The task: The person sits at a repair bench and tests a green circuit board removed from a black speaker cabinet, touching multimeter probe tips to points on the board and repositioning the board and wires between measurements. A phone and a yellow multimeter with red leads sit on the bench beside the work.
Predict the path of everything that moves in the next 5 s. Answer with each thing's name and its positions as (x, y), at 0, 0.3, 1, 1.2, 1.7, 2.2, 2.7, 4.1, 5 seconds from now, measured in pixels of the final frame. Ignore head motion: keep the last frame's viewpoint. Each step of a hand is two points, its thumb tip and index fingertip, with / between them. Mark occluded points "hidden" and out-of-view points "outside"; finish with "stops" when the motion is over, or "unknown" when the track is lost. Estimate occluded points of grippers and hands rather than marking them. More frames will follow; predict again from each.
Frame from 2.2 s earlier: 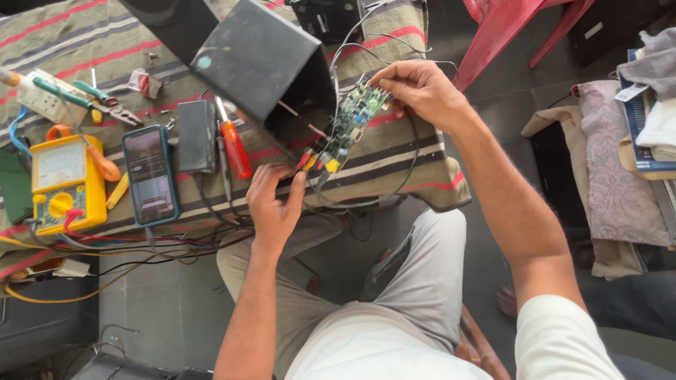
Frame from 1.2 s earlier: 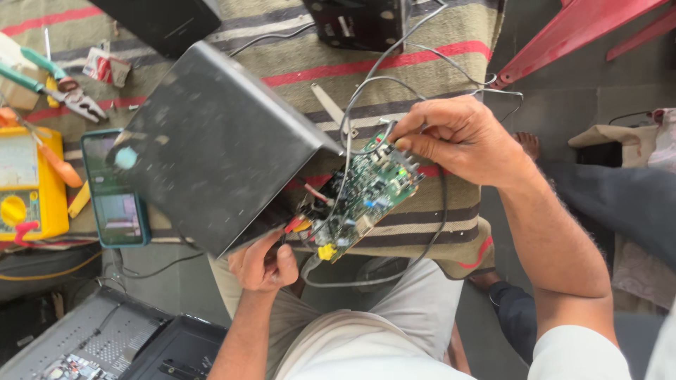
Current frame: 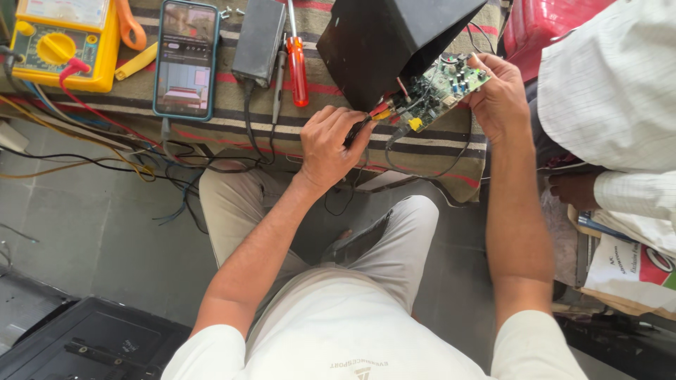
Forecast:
black cable with red, yellow and white plugs: (378, 112) (380, 119) (379, 124) (379, 125) (386, 121) (389, 120) (374, 135) (369, 131) (379, 124)
left hand: (371, 123)/(362, 117) (374, 130)/(367, 126) (374, 137)/(365, 130) (371, 138)/(364, 130) (381, 137)/(374, 133) (385, 136)/(385, 119) (368, 150)/(365, 133) (370, 141)/(362, 138) (370, 156)/(365, 138)
right hand: (472, 52)/(463, 58) (488, 59)/(471, 53) (515, 64)/(469, 56) (519, 66)/(469, 57) (497, 86)/(459, 59) (475, 93)/(435, 73) (449, 106)/(433, 84) (444, 111)/(426, 80) (457, 99)/(427, 71)

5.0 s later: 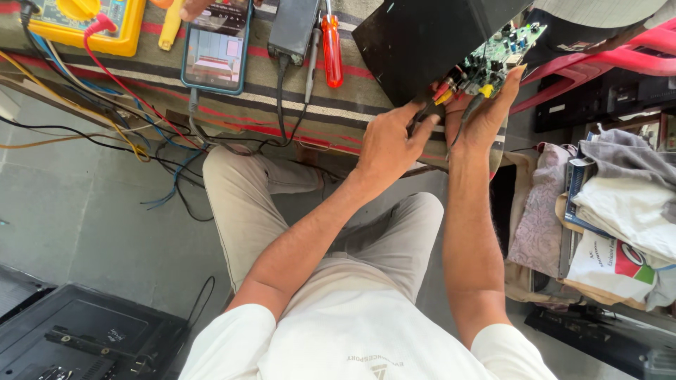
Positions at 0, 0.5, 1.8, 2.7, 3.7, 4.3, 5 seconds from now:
left hand: (431, 123)/(423, 107) (428, 117)/(427, 102) (440, 109)/(432, 117) (434, 117)/(444, 99) (427, 112)/(435, 100) (426, 112)/(434, 100) (443, 103)/(444, 104)

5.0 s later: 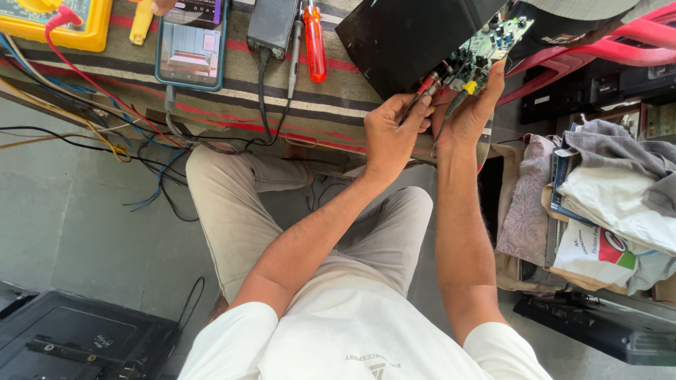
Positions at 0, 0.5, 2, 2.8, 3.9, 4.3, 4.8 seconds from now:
green circuit board: (485, 55) (485, 54) (486, 54) (486, 60) (473, 68) (469, 69) (467, 72)
black cable with red, yellow and white plugs: (427, 87) (427, 88) (428, 88) (424, 90) (404, 81) stops
left hand: (426, 100)/(428, 101) (431, 98)/(430, 107) (428, 93)/(423, 92) (425, 104)/(419, 90) (396, 96)/(386, 85) (392, 97)/(388, 87) (386, 86)/(374, 57)
right hand: (503, 68)/(478, 49) (500, 73)/(474, 55) (502, 71)/(482, 53) (499, 76)/(484, 57) (471, 91)/(470, 51) (471, 89)/(467, 53) (471, 86)/(464, 53)

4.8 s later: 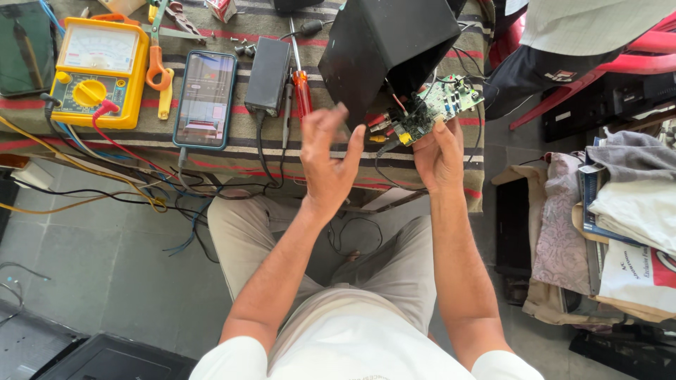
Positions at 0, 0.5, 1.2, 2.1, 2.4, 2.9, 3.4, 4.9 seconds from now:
black speaker cabinet: (386, 56) (396, 54) (390, 43) (383, 46) (384, 44) (348, 53) stops
left hand: (359, 129)/(344, 106) (396, 72)/outside (401, 84)/outside (393, 77)/outside (395, 79)/outside (357, 134)/(348, 118) (363, 137)/(357, 126) (361, 134)/(352, 123)

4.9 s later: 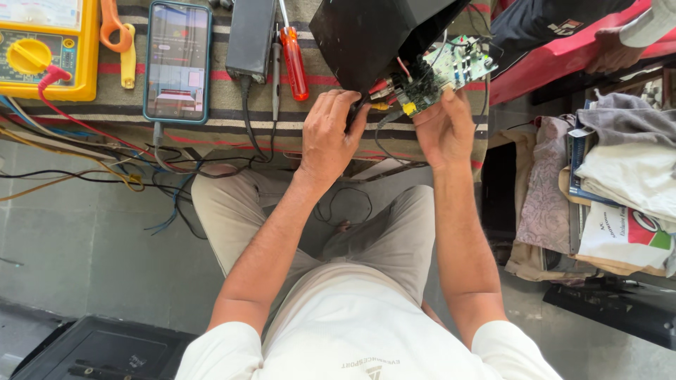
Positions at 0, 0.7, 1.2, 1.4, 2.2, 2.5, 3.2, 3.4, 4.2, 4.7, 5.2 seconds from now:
green circuit board: (445, 74) (428, 88) stops
black cable with red, yellow and white plugs: (377, 95) (363, 92) stops
left hand: (365, 107)/(356, 95) (348, 101)/(343, 94) (349, 101)/(344, 94) (349, 101)/(343, 94) (350, 100)/(344, 94) (350, 100)/(344, 94) (349, 100)/(344, 93) (349, 101)/(344, 94) (354, 103)/(349, 97) stops
right hand: (450, 90)/(441, 57) (464, 107)/(455, 109) (471, 65)/(470, 56) (469, 63)/(469, 57) (471, 62)/(474, 63) (472, 65)/(471, 58) (471, 54)/(476, 66) (474, 54)/(474, 64) (481, 96)/(486, 93) stops

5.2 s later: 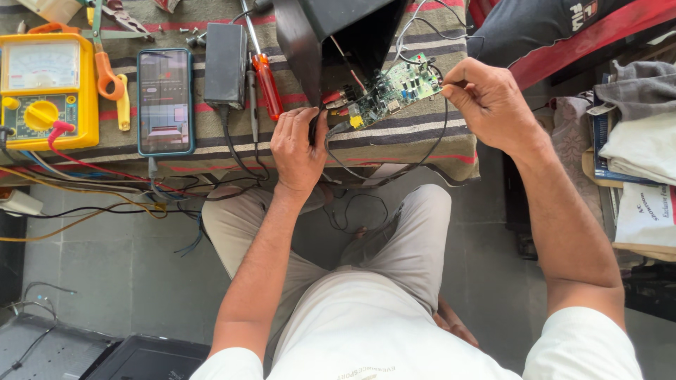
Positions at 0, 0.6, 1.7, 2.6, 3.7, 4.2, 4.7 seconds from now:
left hand: (323, 115)/(315, 110) (323, 113)/(315, 109) (322, 114)/(313, 110) (326, 113)/(317, 109) (326, 112)/(319, 107) (324, 112)/(317, 107) (349, 126)/(324, 98)
right hand: (444, 89)/(450, 89) (444, 91)/(449, 85) (456, 57)/(452, 60) (439, 54)/(438, 50) (434, 61)/(434, 66) (433, 65)/(433, 66) (434, 62)/(434, 58)

